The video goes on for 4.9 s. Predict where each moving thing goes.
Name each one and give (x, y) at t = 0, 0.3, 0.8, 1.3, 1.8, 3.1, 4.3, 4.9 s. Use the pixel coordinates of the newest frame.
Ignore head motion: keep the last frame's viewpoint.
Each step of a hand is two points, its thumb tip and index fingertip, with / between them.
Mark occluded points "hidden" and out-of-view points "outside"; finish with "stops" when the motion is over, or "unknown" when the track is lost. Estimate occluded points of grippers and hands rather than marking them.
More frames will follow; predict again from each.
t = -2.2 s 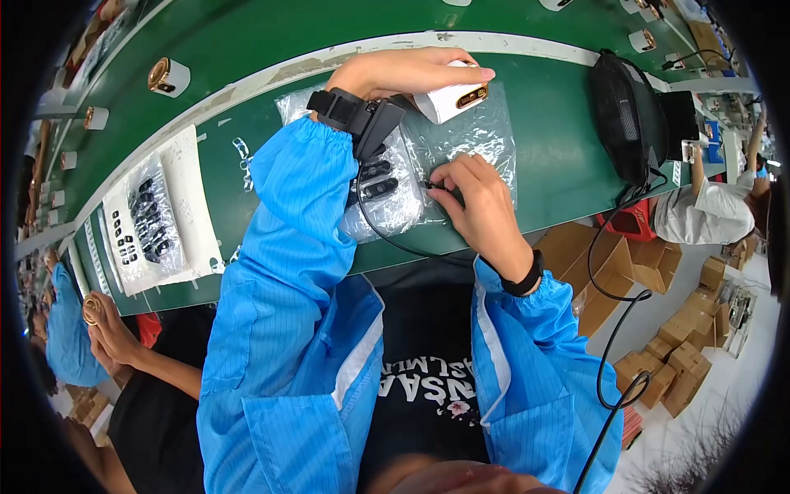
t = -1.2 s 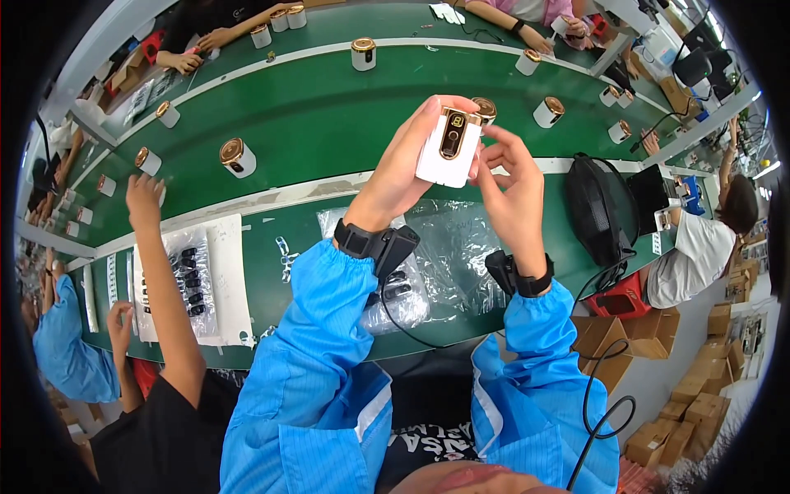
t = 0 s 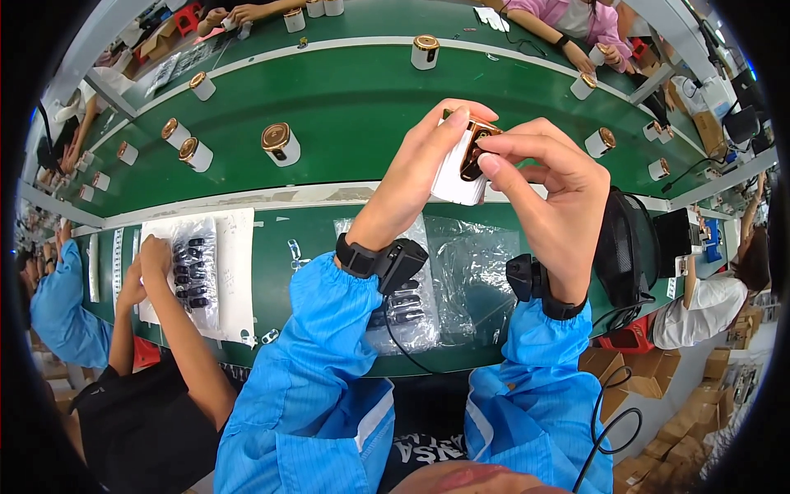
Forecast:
white cylindrical device with gold top: (465, 163) (467, 166) (471, 174) (495, 138) (471, 99) (507, 123) stops
empty clear plastic film: (473, 282) (473, 282) (473, 282) hidden hidden (473, 294) (499, 318) (464, 309)
plastic-wrapped stack of black panels: (400, 303) (400, 303) (400, 303) (400, 303) (400, 303) (385, 279) (380, 289) (323, 281)
left hand: (455, 106)/(488, 117) (460, 108)/(492, 121) (475, 122)/(481, 95) (499, 156)/(488, 106) (459, 124)/(428, 75) (442, 304)/(429, 282) (400, 276)/(389, 228) (323, 268)/(325, 236)
right hand: (488, 162)/(485, 139) (491, 155)/(488, 133) (485, 155)/(480, 114) (514, 135)/(503, 102) (482, 91)/(477, 60) (498, 274)/(525, 259) (539, 257)/(509, 244) (522, 231)/(482, 218)

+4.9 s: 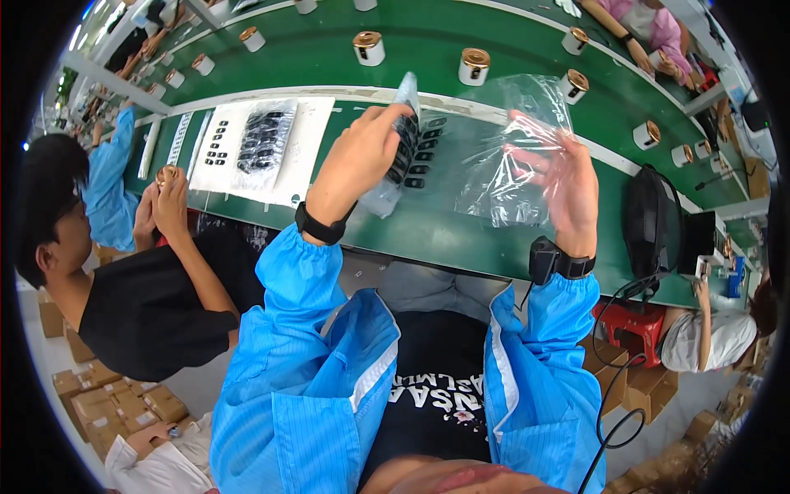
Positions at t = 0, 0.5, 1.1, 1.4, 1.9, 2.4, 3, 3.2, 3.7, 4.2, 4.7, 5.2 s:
empty clear plastic film: (518, 151) (561, 169) (548, 183) (541, 180) (543, 177) (551, 174) (528, 146) (511, 140) (508, 179) (466, 166) hidden hidden
plastic-wrapped stack of black panels: (395, 146) (396, 170) (396, 154) stops
clear sheet with rows of black panels: (426, 153) (426, 153) (426, 153) (426, 153) (426, 153) (426, 153) (426, 153) (426, 153) (426, 153) (426, 153) (407, 152) (442, 164)
left hand: (399, 135)/(408, 110) (382, 160)/(383, 138) (435, 206)/(445, 192) (464, 225)/(529, 244) (462, 177)/(481, 162) (458, 225)/(473, 224) (427, 233)/(464, 244) (435, 205)/(519, 209) (472, 185)/(467, 144) (472, 187)/(455, 143) (484, 207)/(482, 173) (431, 191)/(442, 163)
right hand: (567, 135)/(538, 122) (621, 159)/(592, 141) (585, 163)/(568, 164) (579, 156)/(562, 154) (590, 167)/(568, 163) (595, 162)/(570, 145) (581, 131)/(546, 107) (566, 133)/(528, 109) (567, 190)/(552, 177) (498, 160)/(518, 150) (465, 155)/(458, 154) (477, 169)/(470, 160)

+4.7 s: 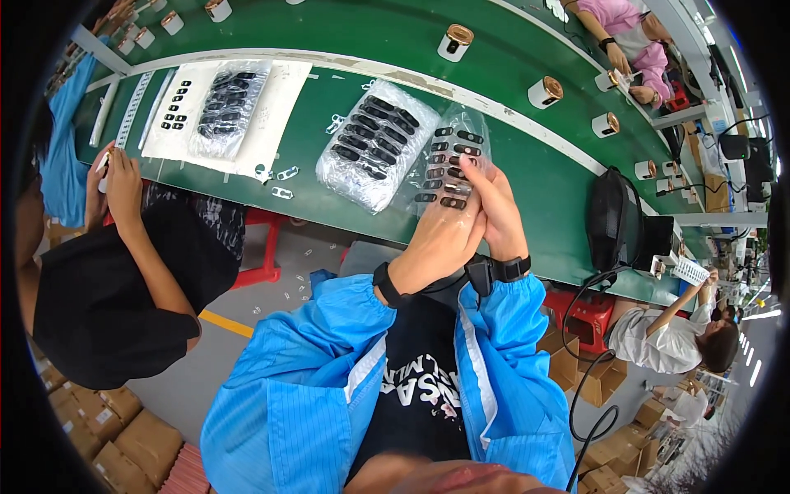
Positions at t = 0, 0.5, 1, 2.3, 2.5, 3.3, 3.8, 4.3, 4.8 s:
clear sheet with rows of black panels: (449, 167) (460, 175) (470, 185) (473, 192) stops
white cylindrical device with gold top: outside outside outside outside outside outside outside outside (458, 8)
left hand: (482, 216)/(483, 179) (435, 199)/(447, 166) (429, 177)/(439, 147) (536, 141)/(548, 133) (509, 66)/(490, 77) (530, 55)/(479, 71) (548, 61)/(523, 72) (525, 44)/(505, 54) outside
right hand: (466, 157)/(454, 153) (473, 171)/(463, 159) (486, 184)/(478, 172) (652, 98)/(635, 84) (651, 90)/(632, 80) (618, 88)/(607, 98) (507, 19)/(502, 14) (382, 11)/outside (481, 85)/(478, 46)

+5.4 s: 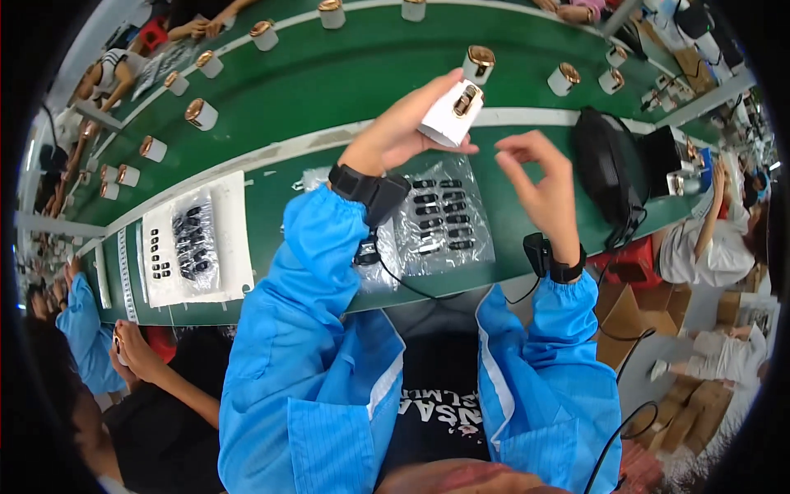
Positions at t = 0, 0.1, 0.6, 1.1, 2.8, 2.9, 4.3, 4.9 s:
white cylindrical device with gold top: (452, 114) (458, 129) (452, 148) (446, 139) (440, 100) (453, 99) (421, 99) (420, 104)
left hand: (448, 69)/(477, 97) (459, 89)/(481, 114) (431, 119)/(445, 117) (432, 104)/(444, 119) (358, 46)/(417, 53) (380, 45)/(439, 56) (387, 47)/(445, 57) (401, 53)/(432, 48)
right hand: (500, 168)/(502, 147) (486, 198)/(484, 184) (454, 198)/(441, 180) (436, 192)/(438, 180) (494, 40)/(490, 15) (514, 46)/(512, 19) (442, 88)/(432, 68) (438, 94)/(427, 60)

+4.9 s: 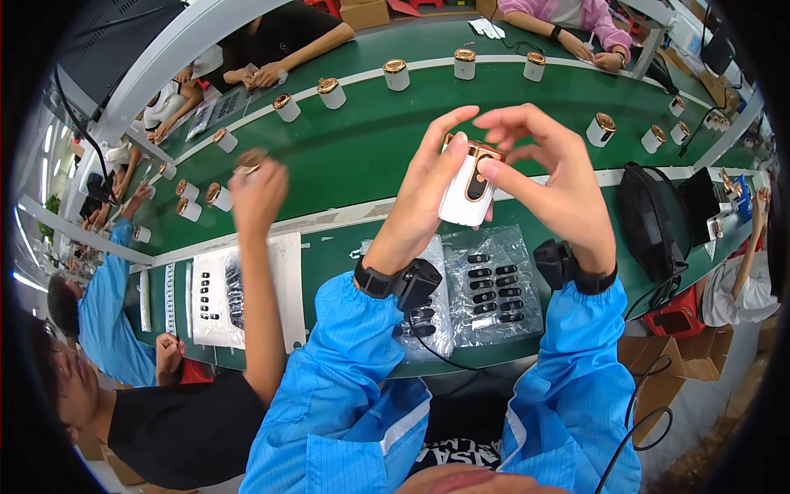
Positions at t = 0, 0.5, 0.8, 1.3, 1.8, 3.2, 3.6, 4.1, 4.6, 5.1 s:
white cylindrical device with gold top: (469, 183) (476, 155) (469, 157) (479, 128) hidden hidden (556, 168) stops
small black oval panel: (479, 179) (488, 152) (486, 155) hidden hidden hidden hidden hidden hidden hidden
left hand: (450, 129)/(479, 118) (486, 161)/(475, 123) (484, 162)/(466, 120) (483, 168)/(469, 128) (487, 168)/(480, 150) (479, 164)/(481, 158) (452, 197)/(438, 212) (482, 233)/(468, 241) (459, 259)/(470, 245) (461, 242)/(468, 216)
right hand: (486, 168)/(474, 133) (496, 137)/(476, 113) (486, 137)/(469, 116) (479, 132)/(466, 109) (480, 122)/(472, 99) (466, 134)/(424, 126) (481, 239)/(458, 209) (520, 366)/(506, 363) (546, 403)/(545, 394) unknown

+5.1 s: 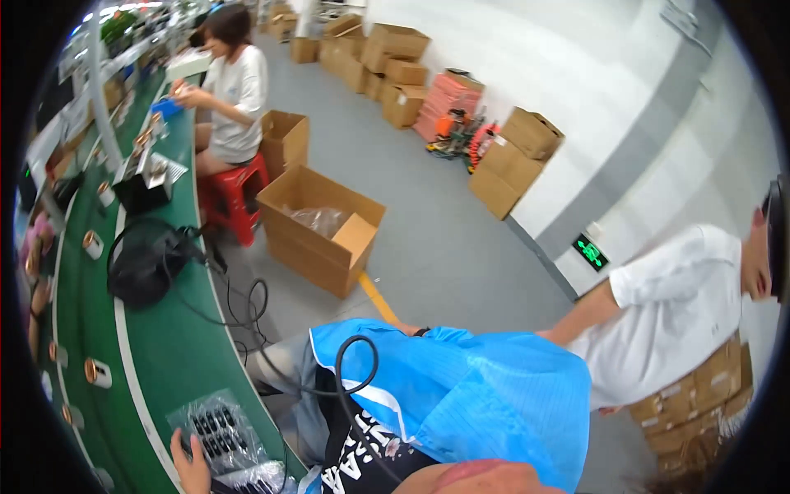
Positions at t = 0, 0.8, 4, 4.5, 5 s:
left hand: (194, 436)/(178, 430) (205, 457)/(172, 429) (206, 436)/(190, 434) (208, 432)/(201, 436) (161, 449)/(155, 449)

